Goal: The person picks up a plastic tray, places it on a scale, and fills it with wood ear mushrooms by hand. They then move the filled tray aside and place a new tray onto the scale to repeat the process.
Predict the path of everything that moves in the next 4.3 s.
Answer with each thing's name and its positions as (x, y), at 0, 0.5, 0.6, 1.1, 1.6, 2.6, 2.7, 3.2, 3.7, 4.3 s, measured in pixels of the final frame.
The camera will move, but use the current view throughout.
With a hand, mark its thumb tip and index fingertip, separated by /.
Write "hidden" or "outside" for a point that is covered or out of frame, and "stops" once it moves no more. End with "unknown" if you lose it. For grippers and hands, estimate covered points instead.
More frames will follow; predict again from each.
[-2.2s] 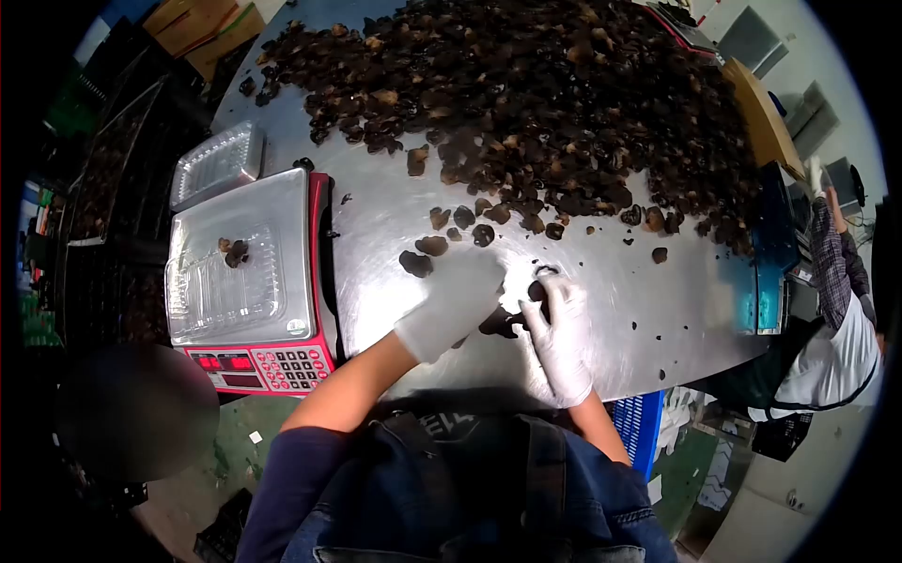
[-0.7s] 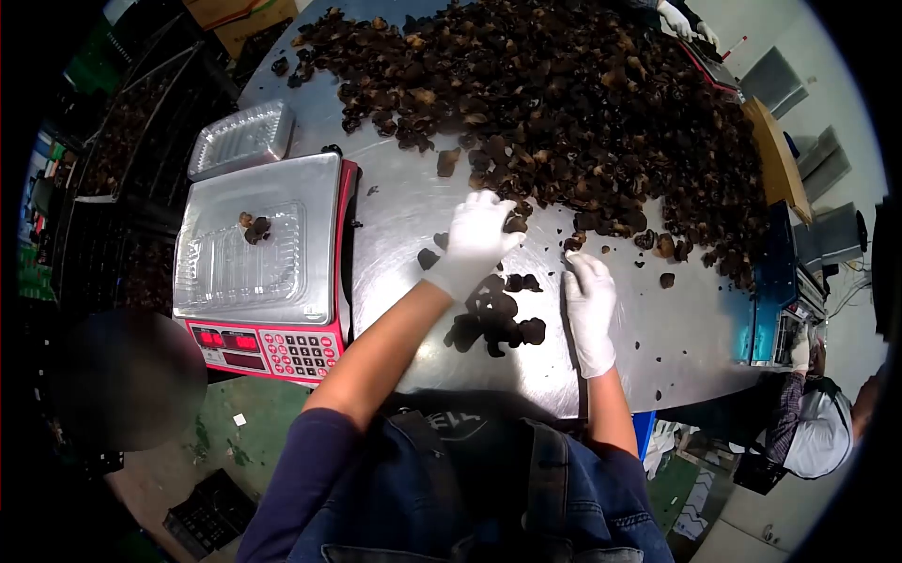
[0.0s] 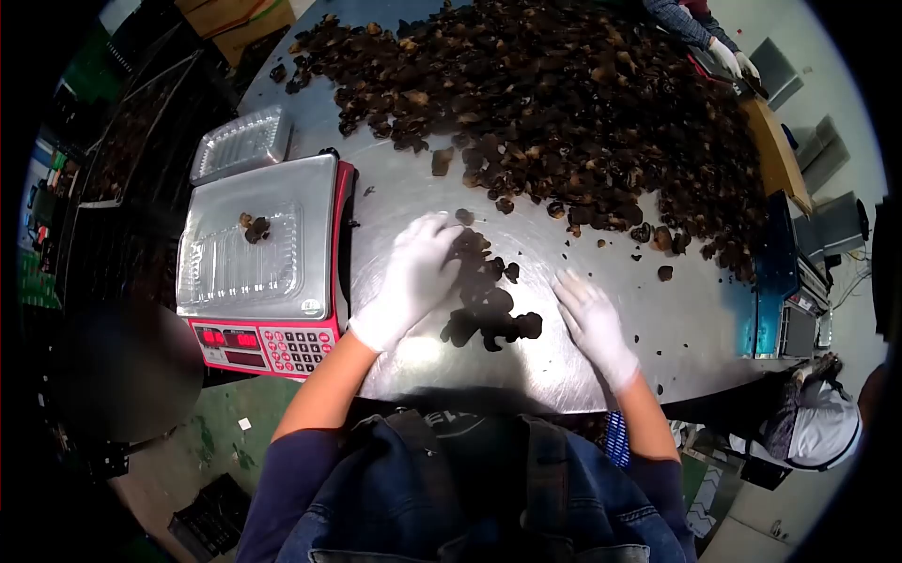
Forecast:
handful of wood ear mushrooms: (486, 296) (475, 300) (475, 300) (475, 300) (475, 300) (481, 308) (488, 308) (392, 259) (217, 251) (239, 256)
left hand: (451, 260)/(457, 229) (443, 269)/(428, 226) (443, 274)/(429, 231) (456, 241)/(441, 203) (446, 281)/(448, 246) (473, 332)/(486, 257) (483, 310)/(495, 269) (385, 259)/(385, 221) (230, 280)/(201, 227) (223, 305)/(180, 232)
right hand: (562, 310)/(555, 283) (572, 279)/(571, 256) (547, 264)/(550, 238) (599, 382)/(639, 353) (507, 216)/(517, 202) (485, 327)/(495, 273) (494, 315)/(501, 281) (408, 255)/(399, 218) (236, 271)/(216, 205) (517, 274)/(521, 252)

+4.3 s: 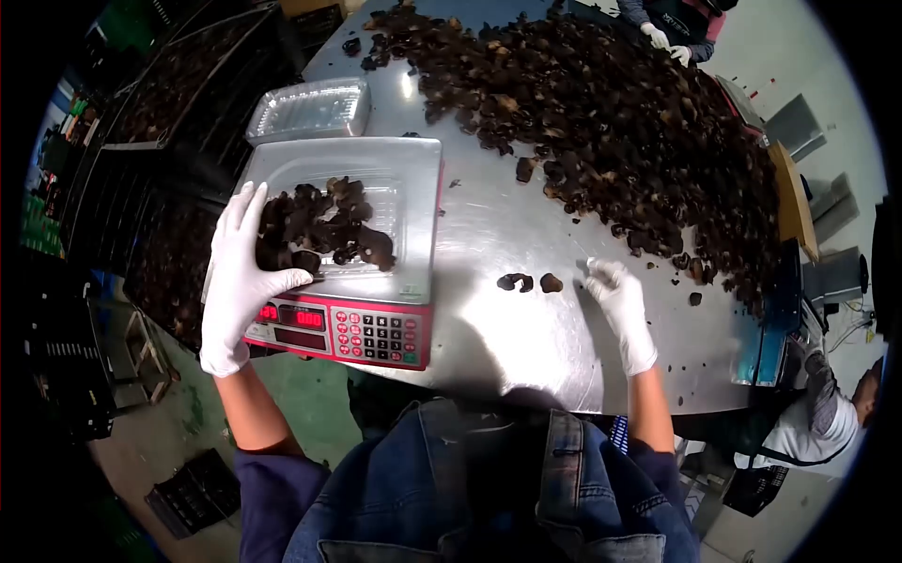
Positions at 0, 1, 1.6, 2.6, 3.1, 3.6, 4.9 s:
handful of wood ear mushrooms: hidden hidden hidden hidden (582, 210) (546, 269) (546, 269)
left hand: (302, 277)/(263, 186) (294, 216)/(281, 186) (532, 312)/(540, 285) (531, 256)/(528, 215) (542, 263)/(511, 207) (543, 268)/(515, 207) (524, 305)/(499, 253)
right hand: (586, 283)/(590, 264) (394, 207)/(397, 165) (658, 340)/(690, 339) (676, 281)/(681, 273) (588, 213)/(598, 184) (671, 225)/(672, 196) (631, 261)/(632, 247)

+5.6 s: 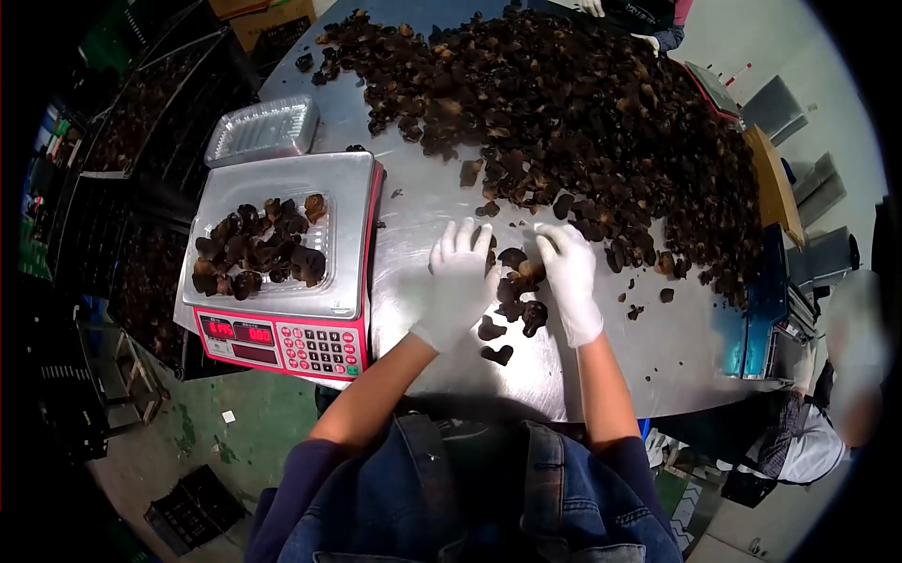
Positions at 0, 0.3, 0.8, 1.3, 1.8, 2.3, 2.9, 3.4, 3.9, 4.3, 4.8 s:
handful of wood ear mushrooms: (505, 279) (505, 279) (505, 279) (490, 282) (484, 291) (484, 291) (484, 291) (484, 291) (486, 296) (503, 279) (210, 194)
left hand: (493, 268)/(486, 228) (481, 293)/(479, 256) (474, 296)/(474, 262) (461, 263)/(461, 250) (451, 294)/(460, 271) (451, 320)/(432, 265) (454, 305)/(442, 262) (445, 315)/(432, 264) (469, 318)/(491, 260) (475, 288)/(481, 274) (189, 215)/(192, 208)
right hand: (538, 240)/(539, 231) (512, 229)/(517, 227) (616, 371)/(617, 366) (526, 309)/(534, 308) (576, 334)/(580, 330) (536, 281)/(542, 283) (491, 373)/(509, 339) (531, 296)/(531, 287) (520, 378)/(558, 313) (520, 322)/(527, 298) (524, 306)/(516, 300)

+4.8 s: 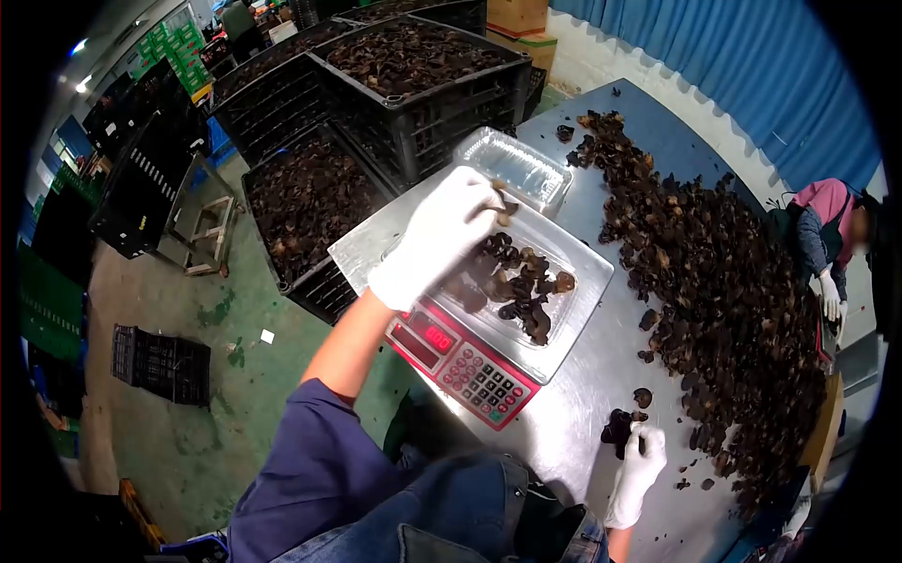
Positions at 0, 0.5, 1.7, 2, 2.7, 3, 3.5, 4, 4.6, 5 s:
clear plastic tray: (500, 274) (500, 274) (500, 274) (500, 274) (619, 388) (686, 513) (675, 554) (678, 554) (695, 555) (695, 555)
handful of wood ear mushrooms: (502, 208) (481, 247) (481, 247) (481, 247) hidden hidden hidden hidden hidden hidden
left hand: (492, 217)/(494, 212) (461, 232)/(481, 208) (419, 227)/(424, 204) (466, 222)/(463, 188) (614, 335)/(613, 311) (707, 478)/(713, 460) (707, 526)/(714, 513) (704, 525)/(714, 520) (705, 414)/(719, 401) (498, 183)/(500, 179)
right hand: (637, 439)/(637, 432) (517, 271)/(516, 249) (606, 284)/(607, 266) (618, 338)/(622, 319) (680, 422)/(668, 403) (704, 543)/(701, 531) outside outside outside (606, 459)/(657, 431)

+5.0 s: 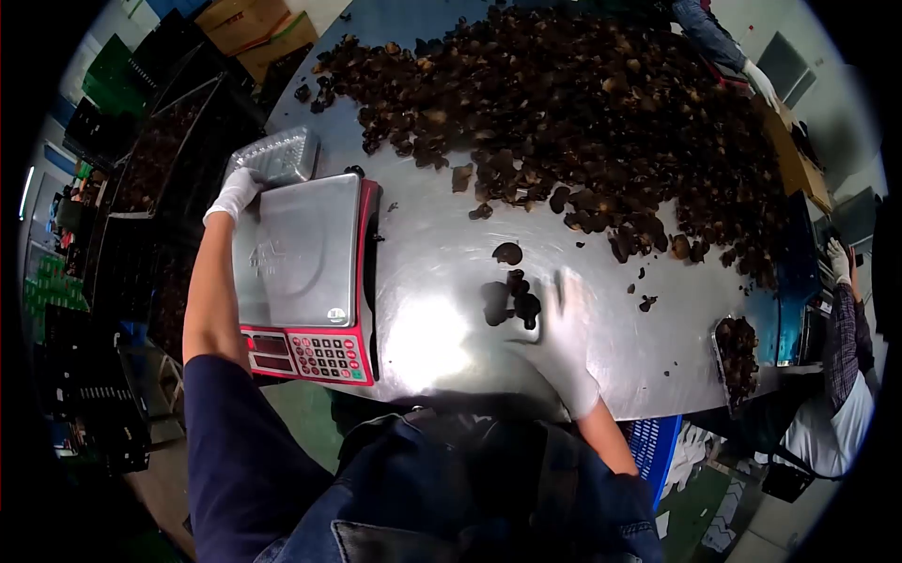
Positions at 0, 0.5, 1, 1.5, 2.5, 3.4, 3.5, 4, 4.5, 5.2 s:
clear plastic tray: (275, 158) (273, 165) (278, 164) (279, 161) (282, 253) stops
small clump of wood ear mushrooms: (512, 298) (507, 306) (519, 313) (557, 293) (302, 257) stops
bunch of wood ear mushrooms: hidden hidden hidden hidden hidden (539, 292) (539, 292) (568, 291) (520, 318) (491, 326)
left hand: (261, 187)/(263, 181) (265, 188)/(269, 181) (266, 174)/(268, 171) (261, 172)/(265, 172) (283, 314)/(271, 295) (525, 326)/(487, 250) (526, 331)/(506, 258) (563, 302)/(566, 263) (479, 309)/(485, 296) (483, 374)/(450, 291)
right hand: (514, 340)/(543, 279) (488, 317)/(488, 294) (513, 299)/(513, 297) (558, 265)/(544, 263) (468, 134)/(495, 101) (615, 240)/(630, 218) (583, 284)/(591, 256) (570, 279)/(589, 251) (527, 360)/(535, 337) (541, 285)/(551, 266)

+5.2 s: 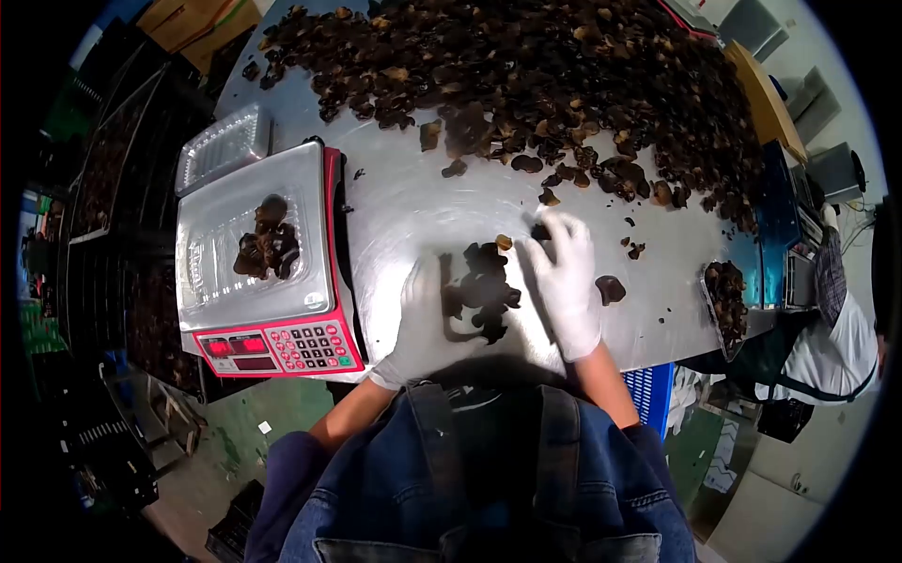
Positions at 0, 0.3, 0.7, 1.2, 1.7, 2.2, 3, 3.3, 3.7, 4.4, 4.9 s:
left hand: (479, 341)/(434, 257) (482, 344)/(429, 262) (477, 335)/(424, 262) (538, 321)/(545, 268) (516, 282)/(511, 247) (541, 207)/(542, 195) (559, 184)/(560, 181) (531, 246)/(534, 237) (535, 258)/(527, 245) (497, 294)/(489, 271) (502, 169)/(477, 120)
right hand: (531, 240)/(540, 219) (529, 267)/(528, 256) (614, 302)/(616, 290) (534, 310)/(524, 287) (552, 215)/(551, 204) (577, 283)/(577, 261) (619, 300)/(640, 266) (627, 246)/(642, 234) (542, 204)/(572, 174) (552, 290)/(564, 255) (519, 137)/(540, 99)

